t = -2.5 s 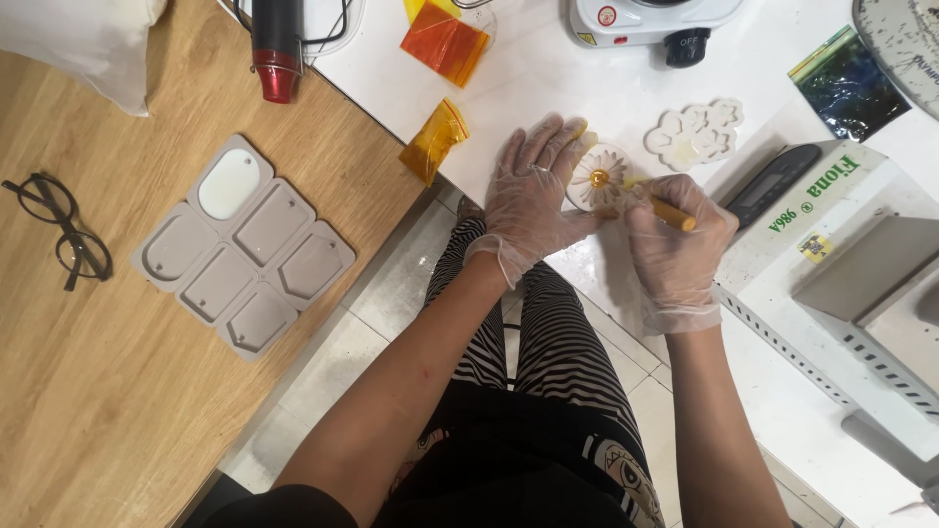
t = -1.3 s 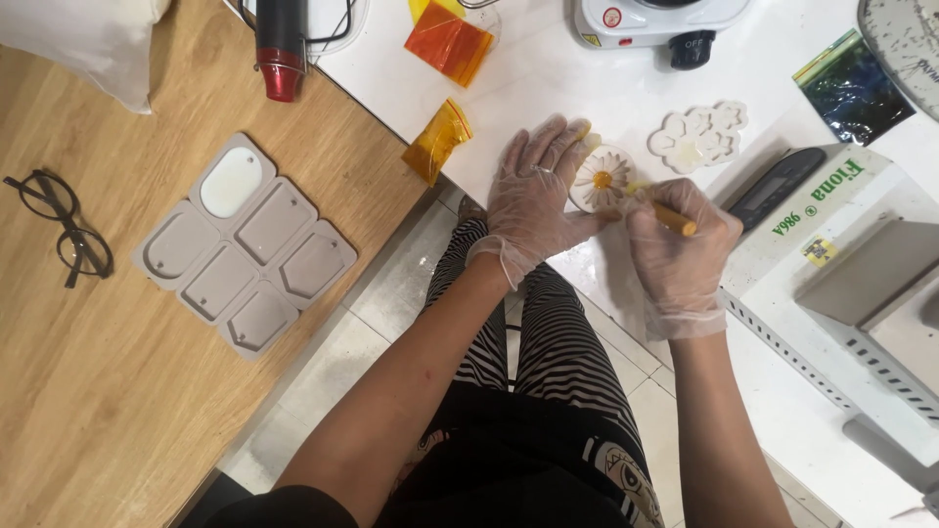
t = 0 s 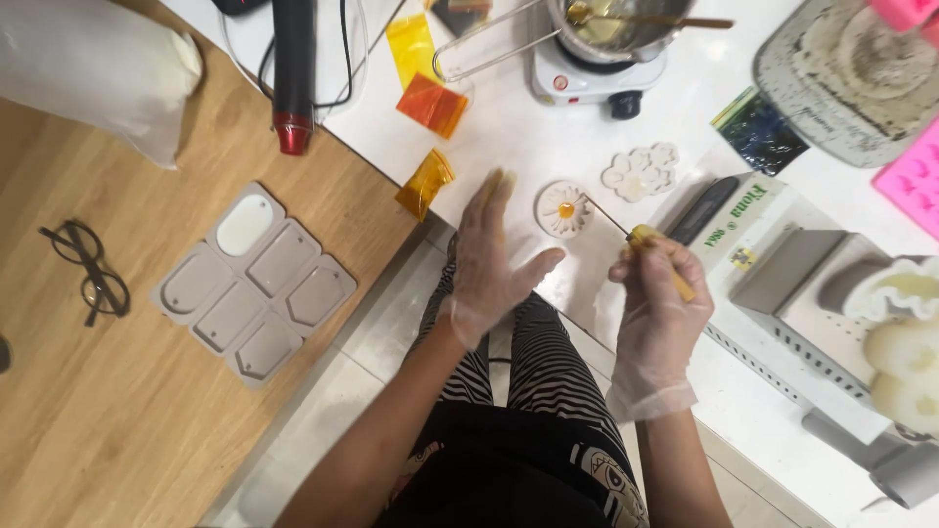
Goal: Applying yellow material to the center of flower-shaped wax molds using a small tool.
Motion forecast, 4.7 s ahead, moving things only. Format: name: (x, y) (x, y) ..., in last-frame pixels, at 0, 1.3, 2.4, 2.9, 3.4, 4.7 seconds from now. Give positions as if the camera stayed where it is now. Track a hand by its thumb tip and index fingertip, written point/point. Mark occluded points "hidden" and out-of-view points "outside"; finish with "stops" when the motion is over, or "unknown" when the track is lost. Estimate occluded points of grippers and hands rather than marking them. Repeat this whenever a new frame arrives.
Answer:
wooden-handled needle tool: (640, 245) (536, 314) (458, 32) (459, 38) (460, 42) (460, 46)
steel melting pot with wire handle: (616, 18) (616, 18) outside stops
left hand: (567, 252)/(511, 177) (539, 332)/(563, 310) (495, 100)/(467, 80) stops
right hand: (652, 246)/(650, 245) (709, 302)/(697, 278) (728, 17)/(732, 10) (715, 41)/(719, 34) (719, 39)/(722, 30) (714, 40)/(714, 27)

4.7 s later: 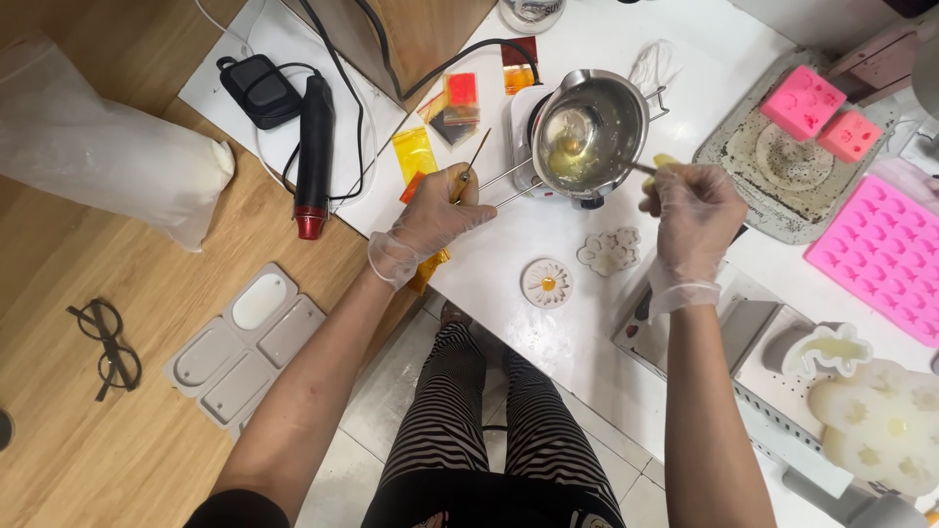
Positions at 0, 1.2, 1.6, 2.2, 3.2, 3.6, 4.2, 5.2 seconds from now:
long gold spoon: (625, 163) (613, 188) (615, 192) (633, 186) (625, 185) (635, 206) (596, 329) (583, 334)
steel melting pot with wire handle: (590, 132) (594, 141) (591, 144) (591, 144) (586, 136) (586, 139) (583, 156) (582, 164)
left hand: (488, 213)/(471, 202) (491, 217)/(474, 207) (491, 219)/(472, 210) (490, 221)/(474, 212) (504, 222)/(502, 197) (500, 221)/(498, 200) stops
right hand: (663, 176)/(662, 169) (663, 208)/(652, 196) (664, 206)/(650, 198) (678, 205)/(664, 197) (675, 208)/(673, 201) (681, 223)/(683, 226) (643, 369)/(647, 369) (622, 367)/(623, 362)

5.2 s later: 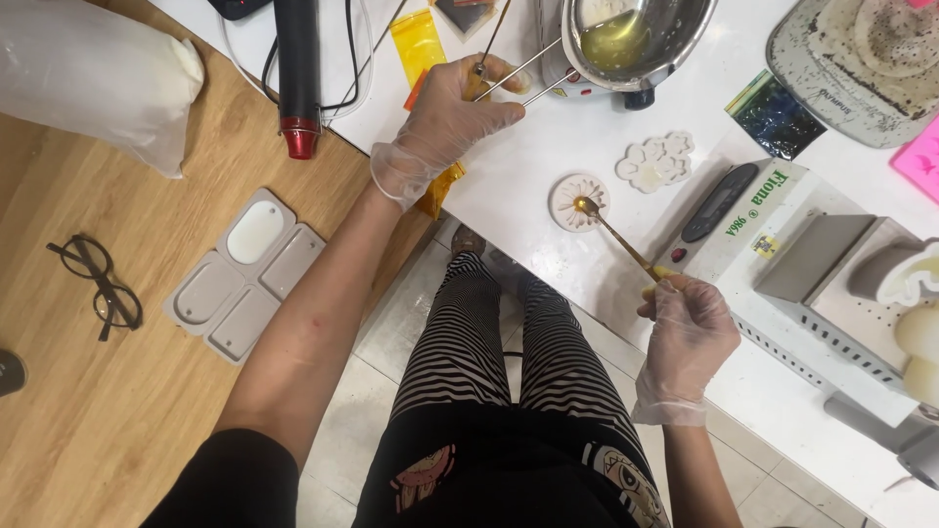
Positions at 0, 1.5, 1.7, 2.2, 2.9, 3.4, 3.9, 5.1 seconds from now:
wooden-handled needle tool: (480, 66) (480, 50) (478, 42) (469, 28) (441, 40) (446, 49) (441, 44) (580, 195)
long gold spoon: (627, 246) (723, 36) (703, 15) outside outside (675, 0) (665, 15) outside
steel melting pot with wire handle: (637, 25) outside outside outside outside outside stops
left hand: (522, 115)/(519, 91) (525, 102)/(521, 76) (522, 95)/(521, 70) (521, 72)/(516, 51) (487, 63)/(478, 51) (482, 74)/(478, 78) (478, 68)/(474, 73) (579, 235)/(596, 211)
right hand: (662, 287)/(663, 281) (793, 101)/(805, 100) (760, 40)/(750, 27) outside outside outside outside (706, 334)/(716, 287)

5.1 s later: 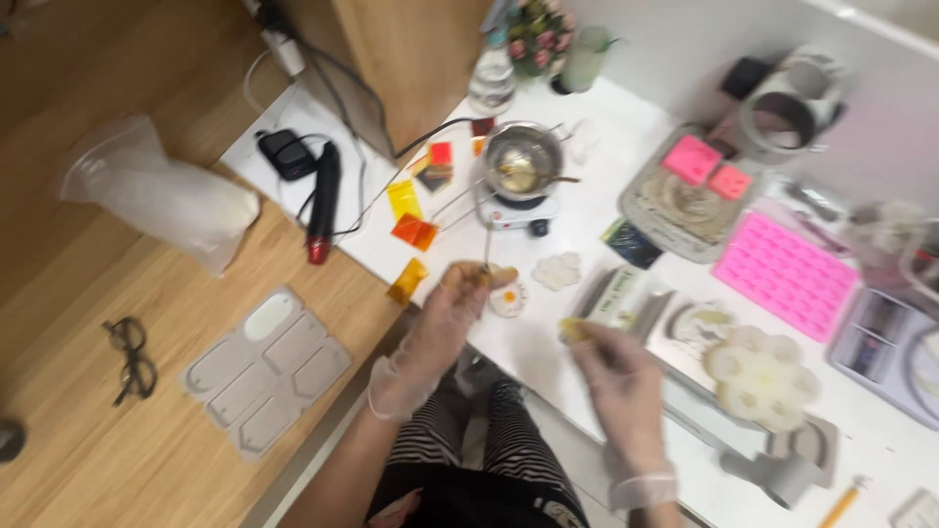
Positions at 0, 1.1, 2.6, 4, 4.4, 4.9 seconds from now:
wooden-handled needle tool: (486, 267) (674, 269) outside (767, 272) (762, 269) (747, 272)
left hand: (485, 285)/(498, 278) (663, 335)/(644, 302) outside (773, 347)/(766, 328) (758, 346)/(750, 328) (587, 327)/(582, 311)
right hand: (569, 349)/(573, 324) (608, 358)/(604, 345) outside (761, 269)/(756, 267) (767, 271)/(754, 255) (865, 345)/(878, 327)

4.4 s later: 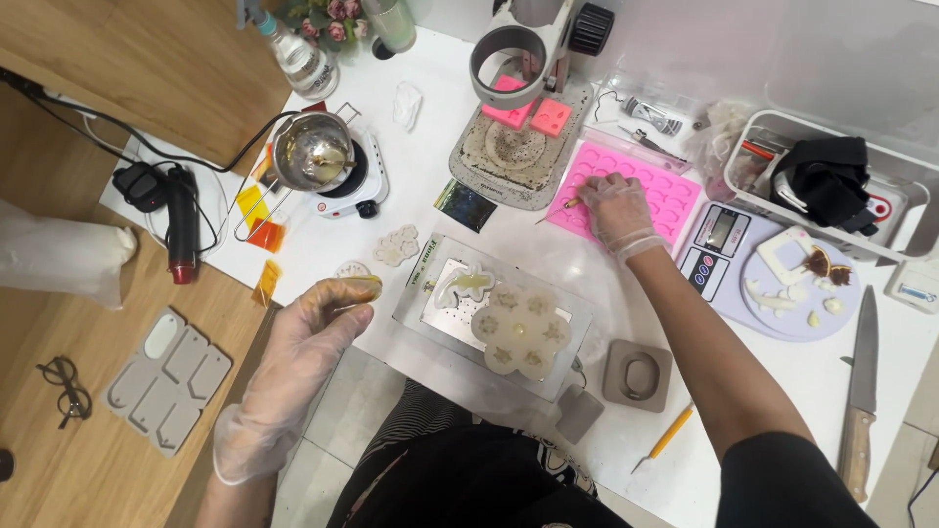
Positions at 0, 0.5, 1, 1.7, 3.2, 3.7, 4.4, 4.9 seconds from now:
crumpled white tissue: (408, 104) (408, 104) (408, 104) (408, 104) (408, 104) (408, 104) (408, 104) (430, 127)
left hand: (366, 320)/(374, 300) (206, 330)/(218, 313) (241, 315)/(251, 306) (339, 299)/(341, 293) (87, 270)/(185, 260) (150, 257)/(226, 267) (147, 279)/(213, 257) (57, 341)/(129, 286)
right hand: (590, 202)/(580, 186) (646, 271)/(661, 249) (508, 400)/(514, 396) (305, 420)/(315, 404) (290, 365)/(210, 309) (252, 481)/(251, 388) (385, 187)/(374, 158) (424, 130)/(439, 134)

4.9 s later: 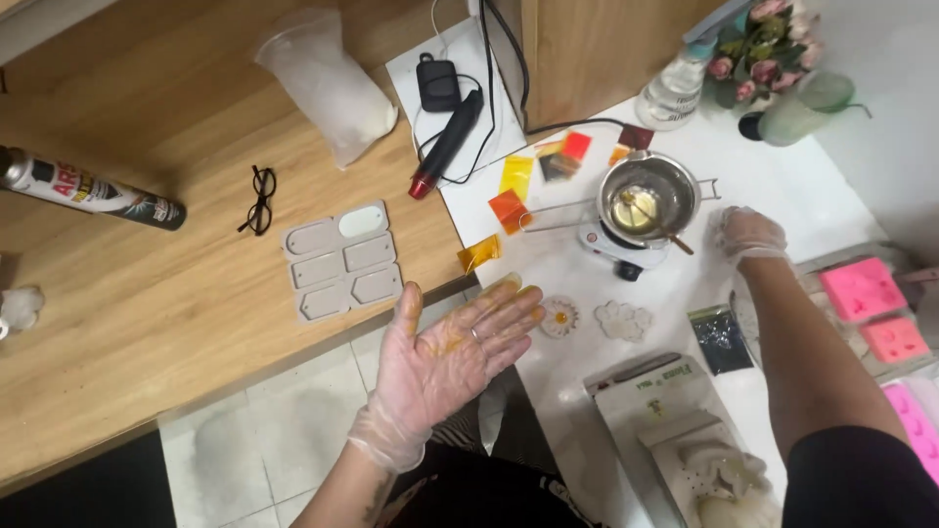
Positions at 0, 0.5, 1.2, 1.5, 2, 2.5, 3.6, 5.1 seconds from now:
amber pigment packet: (480, 254) (480, 254) (480, 254) (475, 254) (459, 274) (443, 362) (419, 357) (400, 180)
crumpled white tissue: (732, 227) (680, 338) (421, 366) (419, 437) (443, 330) (426, 435) (404, 421) (372, 325)
left hand: (411, 278)/(515, 283) (452, 261)/(513, 280) (454, 324)/(460, 310) (473, 269)/(468, 234) (456, 290)/(457, 274) (405, 370)/(433, 354) (423, 356)/(431, 352) (391, 196)/(481, 240)
right hand: (726, 228)/(734, 240) (671, 321)/(673, 371) (419, 381)/(418, 383) (446, 442)/(457, 423) (427, 308)/(464, 298) (446, 386)/(452, 393) (422, 370)/(428, 372) (399, 310)/(399, 317)

